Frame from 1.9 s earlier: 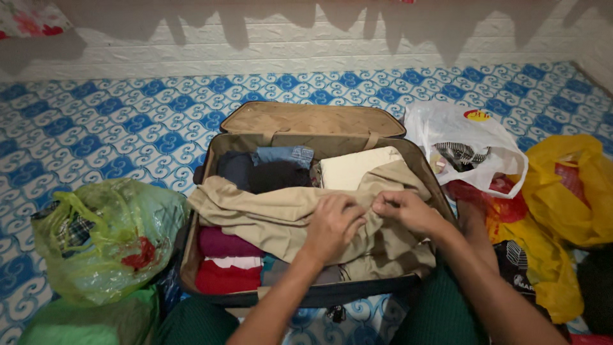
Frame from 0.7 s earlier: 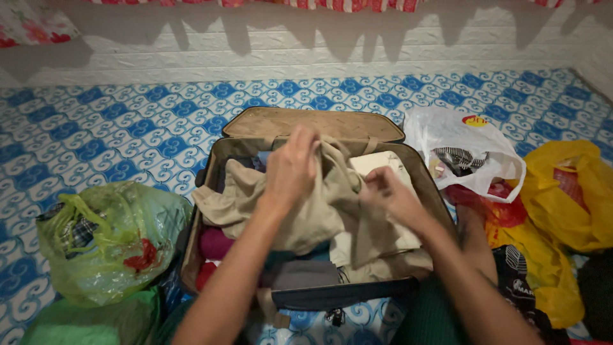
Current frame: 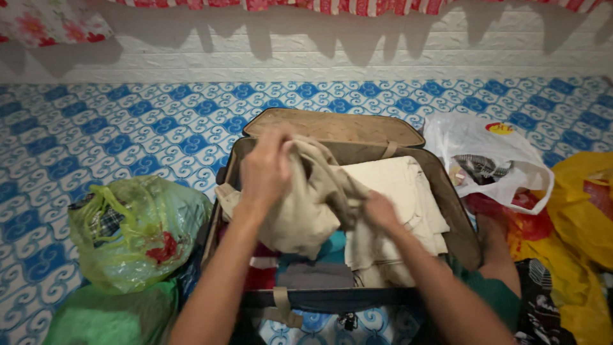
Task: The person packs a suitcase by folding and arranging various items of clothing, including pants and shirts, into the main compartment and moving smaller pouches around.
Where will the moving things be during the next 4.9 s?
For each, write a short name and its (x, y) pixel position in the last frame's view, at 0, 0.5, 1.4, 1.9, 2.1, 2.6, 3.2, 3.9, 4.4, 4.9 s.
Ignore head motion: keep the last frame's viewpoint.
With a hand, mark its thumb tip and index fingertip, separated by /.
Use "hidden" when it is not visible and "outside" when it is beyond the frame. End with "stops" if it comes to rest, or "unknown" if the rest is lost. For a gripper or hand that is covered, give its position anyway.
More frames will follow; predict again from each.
beige khaki pants: (306, 199) (298, 198) (322, 224) (313, 233) (327, 233) (325, 235) (325, 237) (323, 217) (345, 213) (357, 119)
left hand: (288, 143)/(286, 139) (259, 151)/(257, 149) (273, 244)/(268, 239) (276, 264)/(272, 259) (261, 252)/(260, 246) (285, 258)/(282, 254) (273, 249)/(272, 246) (254, 227)/(250, 224) (283, 222)/(278, 202) (270, 151)/(274, 136)
right hand: (364, 210)/(366, 204) (401, 209)/(409, 221) (432, 172)/(439, 165) (370, 197)/(373, 193) (397, 182)/(401, 184) (409, 215)/(416, 207) (388, 215)/(397, 214) (441, 174)/(431, 176) (492, 130)/(504, 115) (522, 131)/(535, 121)

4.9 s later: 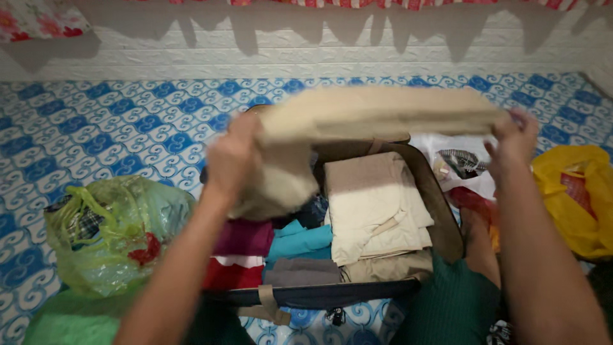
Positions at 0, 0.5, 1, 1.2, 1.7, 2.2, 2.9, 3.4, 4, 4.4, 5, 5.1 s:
beige khaki pants: (340, 115) (336, 218) (336, 205) (315, 201) (372, 161) (390, 135) (370, 178) (364, 198) (368, 196) (343, 183) (306, 195) (305, 200)
left hand: (252, 149)/(256, 133) (293, 252)/(300, 245) (302, 224)/(306, 215) (302, 231)/(303, 222) (314, 200)/(309, 176) (297, 217)/(290, 197) (250, 212)/(237, 208) (270, 227)/(257, 220) (238, 219)/(240, 219) (200, 193)/(197, 183) (159, 225)/(157, 226) (162, 233)/(159, 228)
right hand: (500, 126)/(512, 116) (468, 197)/(476, 188) (377, 212)/(377, 204) (421, 177)/(421, 168) (495, 93)/(491, 89) (518, 35)/(483, 35) (506, 92)/(480, 95) (486, 132)/(463, 133) (508, 138)/(485, 138) (497, 136)/(479, 138) (451, 188)/(440, 169) (445, 195)/(437, 183)

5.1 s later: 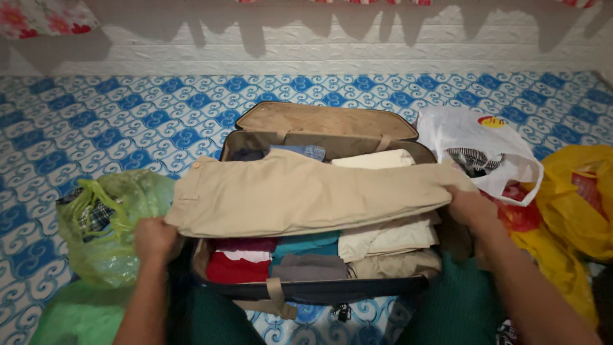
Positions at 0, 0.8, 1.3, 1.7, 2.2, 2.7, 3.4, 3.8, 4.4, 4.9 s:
beige khaki pants: (311, 196) (317, 195) (339, 192) (328, 195) (290, 201) (275, 197) (275, 202) (298, 186) (319, 179) (315, 177)
left hand: (169, 226)/(166, 222) (318, 231)/(326, 209) (325, 229)/(332, 208) (334, 236)/(339, 215) (361, 253)/(358, 225) (367, 251)/(365, 227) (250, 216)/(226, 232) (241, 155)/(248, 153) (307, 204)/(301, 180) (332, 240)/(334, 236)
right hand: (453, 195)/(444, 182) (448, 186)/(441, 169) (475, 172)/(519, 153) (497, 181)/(538, 176) (405, 123)/(427, 104) (312, 214)/(305, 202) (355, 211)/(364, 207) (365, 211)/(365, 204) (353, 238)/(347, 243) (373, 215)/(399, 195)

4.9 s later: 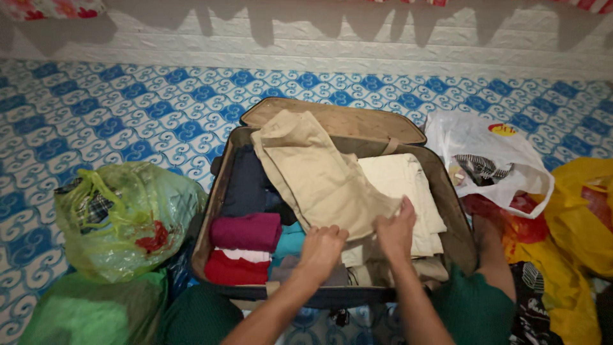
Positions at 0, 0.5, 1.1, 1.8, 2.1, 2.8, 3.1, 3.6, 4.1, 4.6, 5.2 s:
beige khaki pants: (324, 180) (319, 181) (320, 209) (300, 193) (301, 198) (370, 139) (380, 169) (355, 195) (356, 195) (360, 190) (358, 187)
left hand: (338, 245)/(341, 241) (343, 215)/(338, 211) (324, 182)/(322, 172) (283, 214)/(286, 218) (277, 220)/(275, 225) (331, 159)/(339, 154) (343, 190)/(348, 179) (326, 198)/(320, 192) (345, 241)/(349, 232) (344, 236)/(344, 234) (345, 226)/(349, 218)
right hand: (380, 221)/(408, 203) (362, 250)/(350, 242) (356, 263)/(341, 257) (352, 181)/(364, 183) (338, 205)/(330, 201) (405, 148)/(394, 136) (411, 201)/(410, 194) (382, 213)/(396, 208) (390, 204)/(396, 201) (362, 242)/(358, 231) (380, 227)/(373, 222)

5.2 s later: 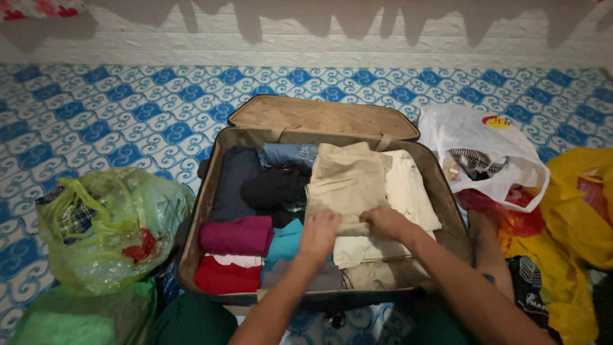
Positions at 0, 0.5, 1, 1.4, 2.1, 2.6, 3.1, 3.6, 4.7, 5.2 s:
beige khaki pants: (348, 189) (349, 183) (352, 187) (363, 199) (366, 194) (366, 191) (374, 199) (373, 201) (390, 229) (406, 268)
left hand: (335, 230)/(339, 221) (342, 226)/(342, 220) (342, 223)/(346, 216) (353, 222)/(344, 220) (352, 225)/(356, 219) (355, 212)/(339, 209) (363, 228)/(366, 210) (358, 212)/(359, 207) (372, 237)/(371, 228) (391, 277)/(390, 264)
right hand: (371, 229)/(364, 224) (361, 217)/(360, 211) (374, 221)/(368, 213) (378, 223)/(383, 224) (378, 211)/(381, 208) (373, 222)/(373, 209) (374, 209)/(384, 212) (375, 222)/(374, 205) (391, 235)/(379, 215) (413, 271)/(400, 259)

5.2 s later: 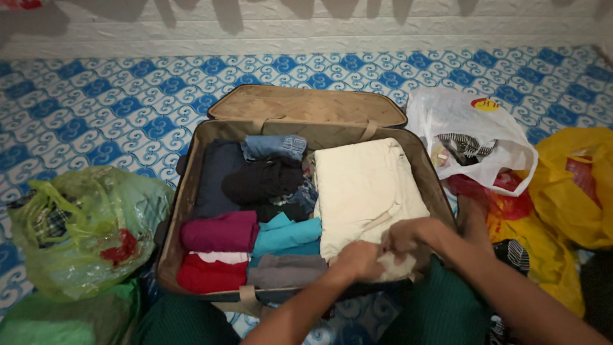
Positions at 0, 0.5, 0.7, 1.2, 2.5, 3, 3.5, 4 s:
black rolled garment: (262, 180) (262, 180) (262, 180) (262, 180) (259, 181) (271, 190) (265, 182) (275, 181)
left hand: (379, 270)/(378, 257) (372, 268)/(374, 262) (367, 266)/(364, 262) (354, 267)/(355, 267) (242, 191)/(268, 192) (258, 191)/(268, 186) (248, 189)/(266, 186) (264, 176)/(269, 182)
right hand: (401, 262)/(389, 251) (400, 273)/(390, 258) (400, 273)/(389, 257) (379, 251)/(377, 238) (257, 200)/(264, 179) (267, 191)/(274, 179) (265, 208)/(257, 177) (271, 178)/(277, 165)

